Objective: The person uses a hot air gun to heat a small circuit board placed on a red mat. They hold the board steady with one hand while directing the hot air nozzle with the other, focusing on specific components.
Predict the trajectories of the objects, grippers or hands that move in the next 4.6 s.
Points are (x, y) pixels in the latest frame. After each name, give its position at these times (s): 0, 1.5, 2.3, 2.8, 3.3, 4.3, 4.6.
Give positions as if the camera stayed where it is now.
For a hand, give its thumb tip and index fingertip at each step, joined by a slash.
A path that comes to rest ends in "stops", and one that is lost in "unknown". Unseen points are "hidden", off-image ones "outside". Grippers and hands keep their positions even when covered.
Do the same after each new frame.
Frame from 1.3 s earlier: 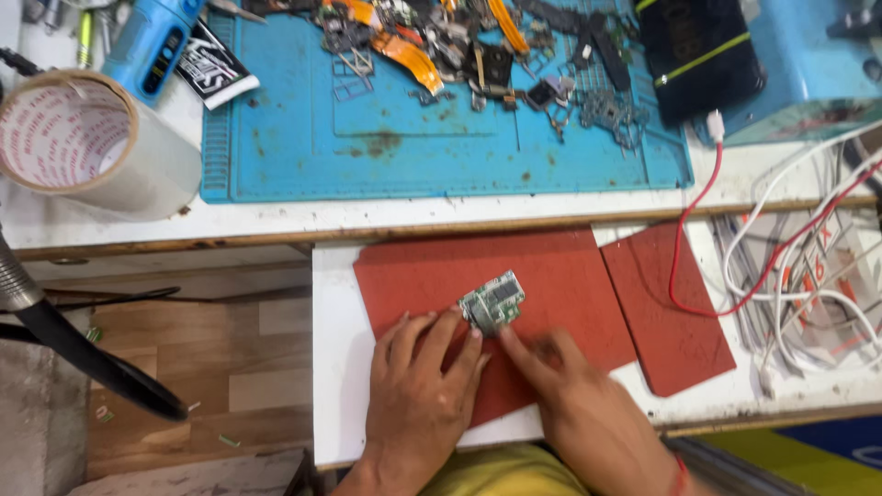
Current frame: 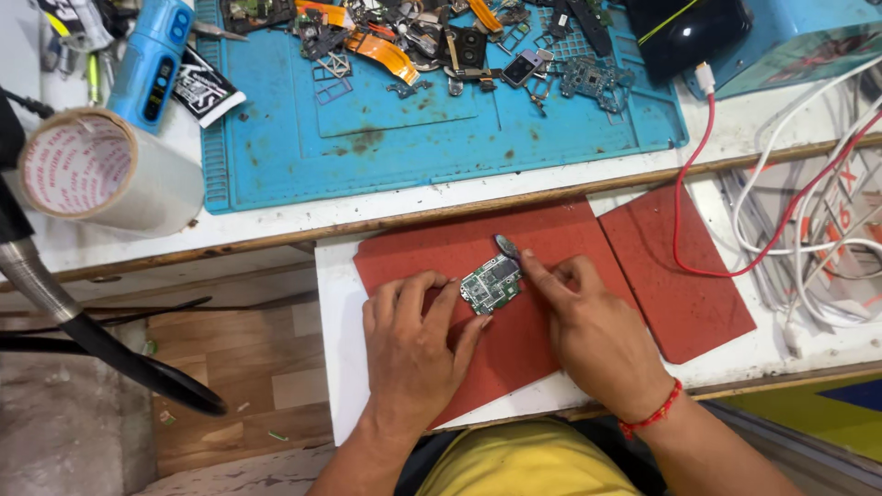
purple and teal toothbrush: (515, 256) (473, 303) (490, 292) (500, 271) (513, 272) (505, 283) (494, 308)
left hand: (484, 324)/(458, 286) (468, 326)/(440, 288) (480, 327)/(455, 282) (485, 330)/(455, 293) (491, 341)/(454, 297) (485, 313)/(454, 274) (487, 321)/(441, 255)
right hand: (559, 303)/(530, 255) (537, 350)/(479, 301) (550, 347)/(500, 294) (552, 317)/(513, 274) (563, 323)/(526, 271) (568, 333)/(517, 283) (568, 356)/(502, 297)

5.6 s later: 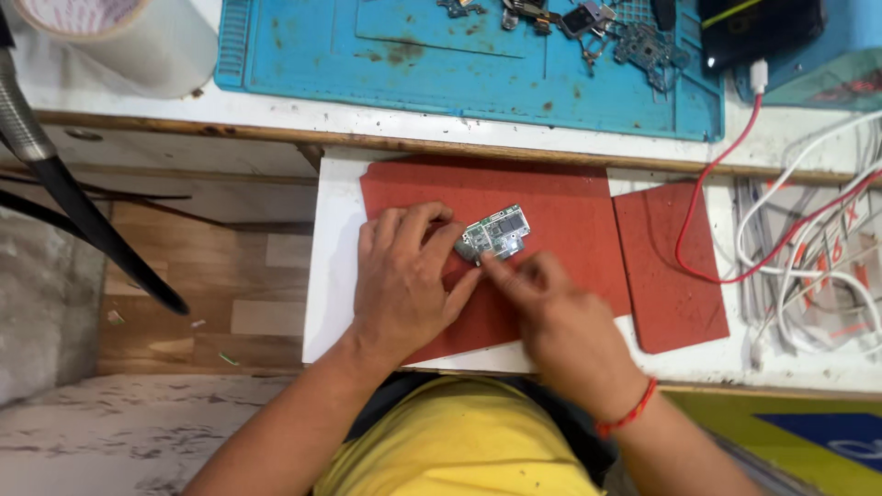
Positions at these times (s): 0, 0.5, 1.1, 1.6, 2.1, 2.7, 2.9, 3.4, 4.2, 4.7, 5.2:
purple and teal toothbrush: (474, 256) (487, 249) (524, 212) (503, 238) (489, 246) (490, 239) (520, 217) (510, 223) (526, 235) (510, 234) (497, 268)
left hand: (478, 275)/(461, 226) (482, 277)/(461, 230) (484, 282)/(460, 237) (481, 281)/(461, 236) (481, 277)/(462, 232) (480, 286)/(460, 220) (487, 281)/(460, 221) (483, 281)/(463, 236) (486, 283)/(460, 240) (480, 287)/(457, 243) (479, 282)/(457, 234)
right hand: (532, 304)/(486, 257) (538, 301)/(492, 253) (559, 268)/(535, 217) (555, 293)/(512, 244) (540, 302)/(498, 250) (531, 292)/(503, 244) (560, 272)/(534, 220) (560, 283)/(522, 227) (568, 292)/(543, 236) (555, 291)/(522, 237) (552, 318)/(509, 266)

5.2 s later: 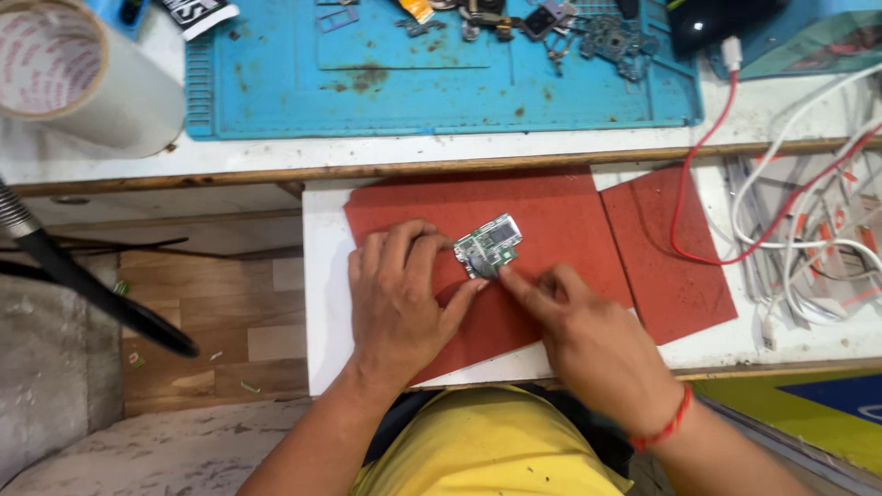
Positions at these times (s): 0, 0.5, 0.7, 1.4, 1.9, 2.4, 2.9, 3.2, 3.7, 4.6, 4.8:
purple and teal toothbrush: (492, 271) (471, 261) (487, 256) (498, 238) (487, 255) (500, 252) (507, 250) (522, 220) (517, 219) (523, 225) (512, 238)
left hand: (477, 287)/(448, 244) (476, 290)/(450, 241) (480, 290)/(455, 243) (485, 285)/(458, 243) (481, 284)/(460, 245) stops
right hand: (552, 314)/(503, 268) (537, 313)/(482, 262) (545, 305)/(496, 257) (548, 284)/(507, 240) (540, 299)/(496, 256) (552, 295)/(510, 246) (562, 295)/(517, 245) (565, 268)/(535, 221) (561, 271)/(531, 220) (573, 273)/(538, 222) (560, 283)/(525, 241)

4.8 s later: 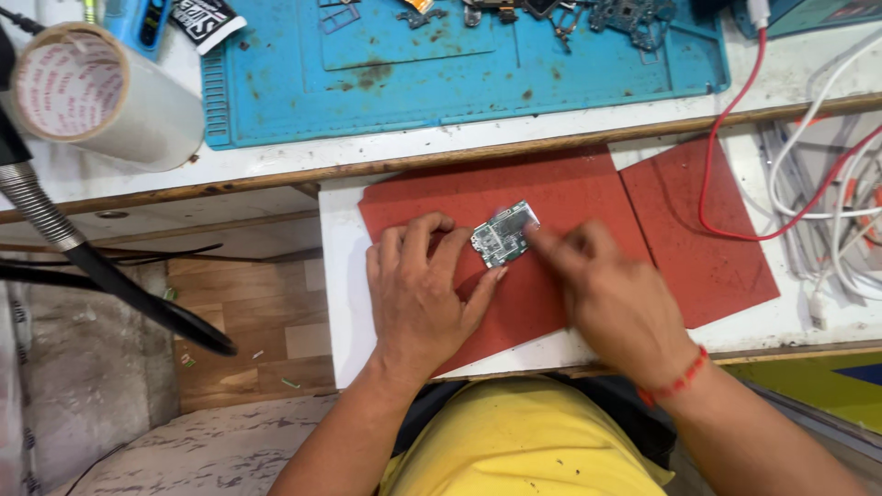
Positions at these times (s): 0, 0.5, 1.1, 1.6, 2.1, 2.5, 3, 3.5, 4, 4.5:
purple and teal toothbrush: (518, 226) (513, 262) (531, 207) (519, 208) (522, 225) (538, 206) (522, 210) (511, 214) (521, 212) (511, 247)
left hand: (499, 274)/(469, 236) (496, 277)/(460, 220) (497, 276)/(460, 229) (492, 275)/(464, 238) stops
right hand: (570, 270)/(531, 229) (587, 315)/(524, 252) (582, 252)/(546, 206) (572, 262)/(534, 207) (587, 267)/(537, 226) (591, 248)/(554, 203) (574, 247)/(535, 208) (571, 261)/(526, 216) (580, 258)/(535, 212) (577, 286)/(528, 245)

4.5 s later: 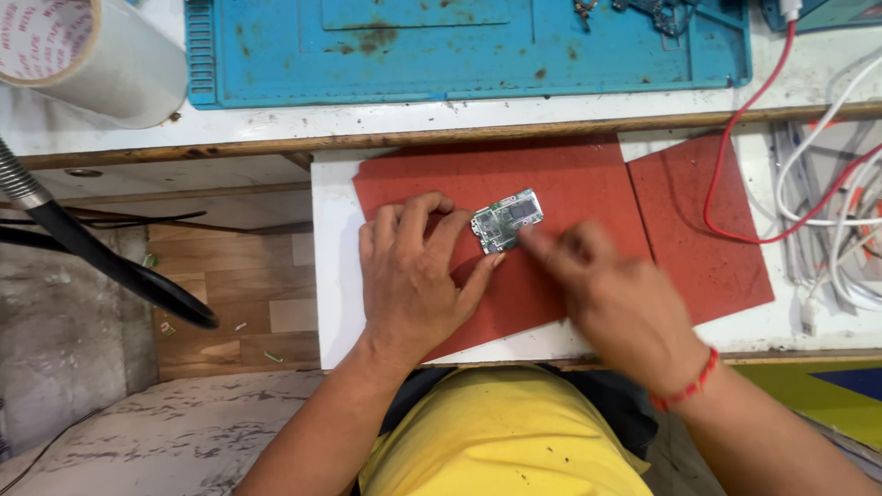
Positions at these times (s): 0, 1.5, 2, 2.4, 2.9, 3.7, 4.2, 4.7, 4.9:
purple and teal toothbrush: (511, 233) (660, 195) stops
black hot air gun with hose: (8, 174) (379, 281) (386, 350) (363, 225) (355, 239) (364, 244) (354, 241) (356, 244) (366, 250)
left hand: (494, 262)/(469, 219) (323, 328)/(283, 270) (454, 359)/(454, 285) (428, 193)/(442, 183) (424, 213)/(444, 208) (437, 214)/(448, 205) (422, 213)/(438, 215) (425, 216)/(443, 213) (440, 228)/(453, 220)
right hand: (577, 276)/(529, 232) (515, 285)/(531, 224) (454, 335)/(455, 293) (566, 236)/(540, 181) (530, 223)/(526, 182) (531, 227)/(511, 187) (534, 228)/(511, 189) (534, 231)/(513, 194) (537, 229)/(517, 195)

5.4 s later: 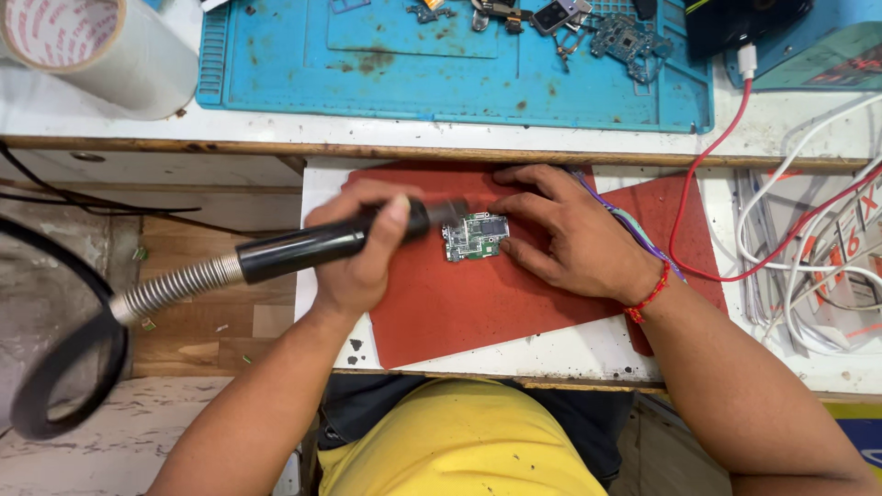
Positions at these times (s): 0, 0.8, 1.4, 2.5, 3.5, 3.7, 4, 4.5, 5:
black hot air gun with hose: (331, 241) (348, 253) (329, 235) (330, 234) (347, 251) (348, 250) (341, 241) (338, 243) (334, 250)
left hand: (398, 207)/(409, 201) (421, 241)/(433, 231) (398, 204)/(413, 197) (401, 202)/(411, 196) (422, 237)/(430, 224) (426, 238)/(435, 220) (413, 210)/(415, 194) (417, 229)/(431, 222) (413, 227)/(422, 216)

